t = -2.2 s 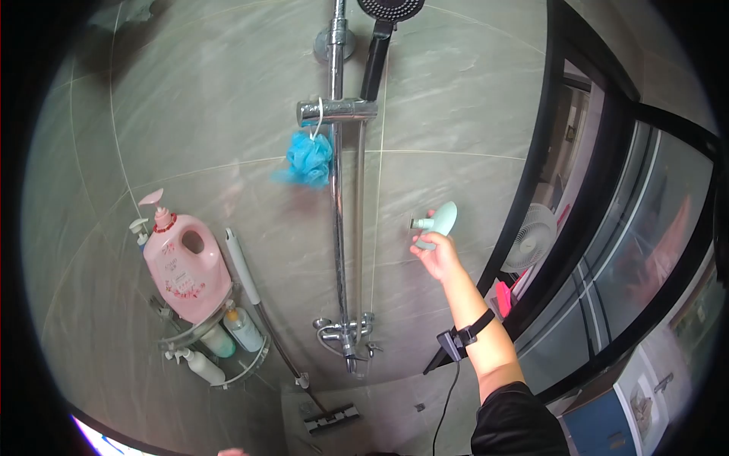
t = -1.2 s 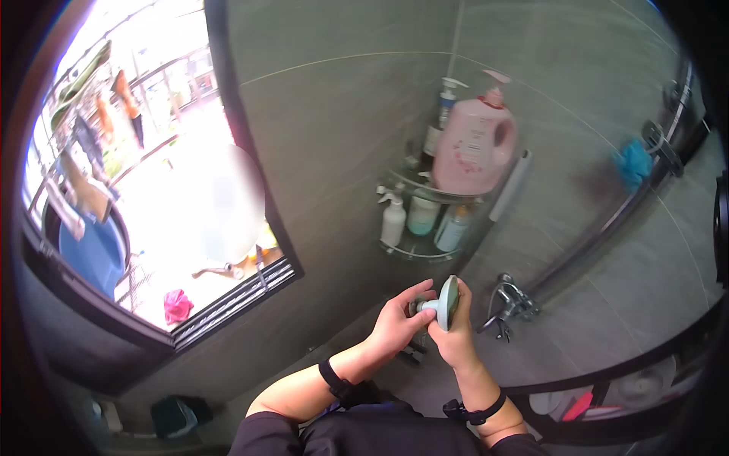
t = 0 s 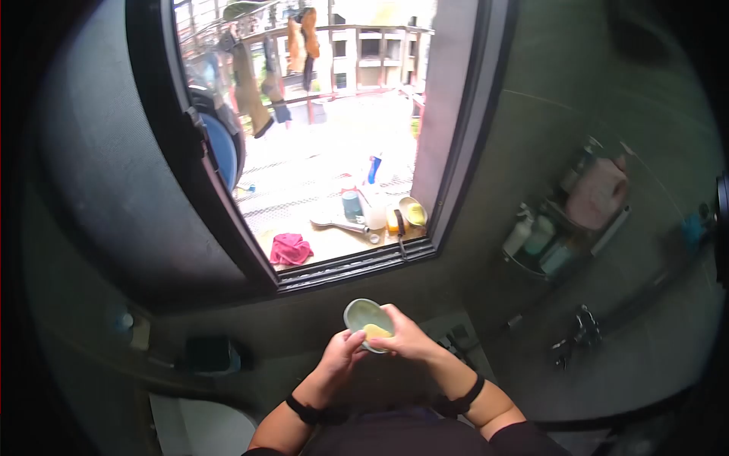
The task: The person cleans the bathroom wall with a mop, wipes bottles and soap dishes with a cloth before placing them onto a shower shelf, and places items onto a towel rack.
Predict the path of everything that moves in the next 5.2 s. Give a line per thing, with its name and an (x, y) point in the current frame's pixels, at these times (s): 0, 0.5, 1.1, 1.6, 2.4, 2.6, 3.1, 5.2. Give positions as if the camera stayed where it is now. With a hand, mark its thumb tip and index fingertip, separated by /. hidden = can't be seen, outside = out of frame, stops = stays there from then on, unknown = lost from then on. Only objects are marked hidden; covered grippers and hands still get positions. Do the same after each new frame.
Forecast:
green soap dish: (368, 323) (376, 315) (557, 179) (554, 189) stops
thin yellow soap bar: (377, 334) (379, 327) (556, 192) (557, 202) hidden hidden hidden (563, 208)
left hand: (362, 331)/(371, 328) (357, 326)/(360, 313) (376, 286)/(373, 281) (343, 286)/(341, 284) (342, 270)/(343, 270) (337, 271)/(337, 270) stops
right hand: (370, 339)/(377, 315) (381, 320)/(383, 308) (559, 188)/(566, 185) (560, 196)/(566, 198) (543, 190)/(556, 196) (546, 193)/(556, 186) (546, 196)/(546, 186) (572, 210)/(573, 206)

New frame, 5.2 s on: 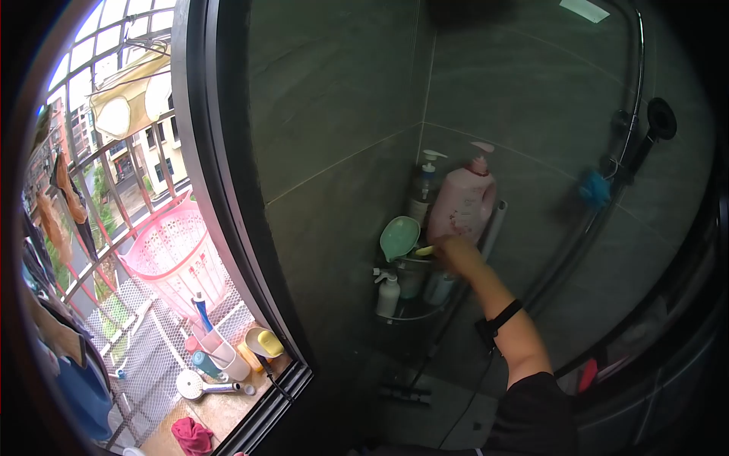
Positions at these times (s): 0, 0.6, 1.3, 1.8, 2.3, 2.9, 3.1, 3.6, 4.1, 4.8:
thin yellow soap bar: (425, 250) (413, 248) (397, 246) stops
beige soap dish with yellow soap: (265, 342) (265, 342) (265, 342) (265, 342) (252, 343) (274, 407) (319, 404) (344, 377) (378, 320) (386, 302)
white spray bottle: (387, 295) (387, 295) (387, 295) (387, 295) (387, 295) (387, 295) (387, 295) (390, 285) (428, 293) (428, 293)

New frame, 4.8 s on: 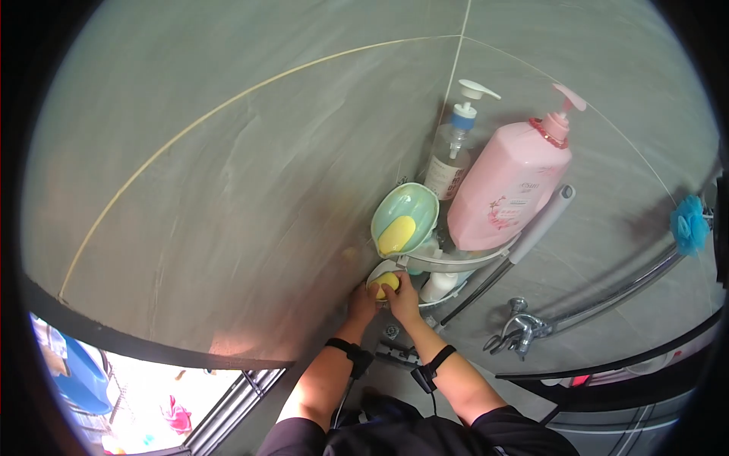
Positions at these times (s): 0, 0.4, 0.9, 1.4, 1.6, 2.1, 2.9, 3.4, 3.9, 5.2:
black-handled brush: (233, 360) (233, 360) (233, 360) (233, 360) (233, 360) (221, 345) (237, 326) stops
chrome shower head: (185, 362) (185, 362) (185, 362) (185, 362) (185, 362) (185, 362) (185, 362) (185, 362) (178, 362) (148, 392)
pink cloth: (177, 416) (177, 416) (177, 416) (177, 416) (177, 416) (177, 416) (177, 416) (177, 416) (177, 416) (191, 428)
left hand: (379, 286)/(373, 283) (354, 335)/(356, 327) (283, 408)/(286, 398) (236, 446)/(235, 437) (218, 446)/(214, 437) (181, 391)/(173, 379) (162, 397)/(159, 390) (188, 398)/(179, 386) (189, 371)/(185, 363) (162, 425)/(165, 412)
right hand: (387, 285)/(395, 275) (387, 290)/(402, 269) (375, 321)/(377, 304) (409, 323)/(407, 313) (358, 398)/(353, 392) (233, 378)/(222, 350) (219, 379)/(217, 369) (213, 377)/(216, 369) (218, 365)/(218, 373) (161, 427)/(154, 425)

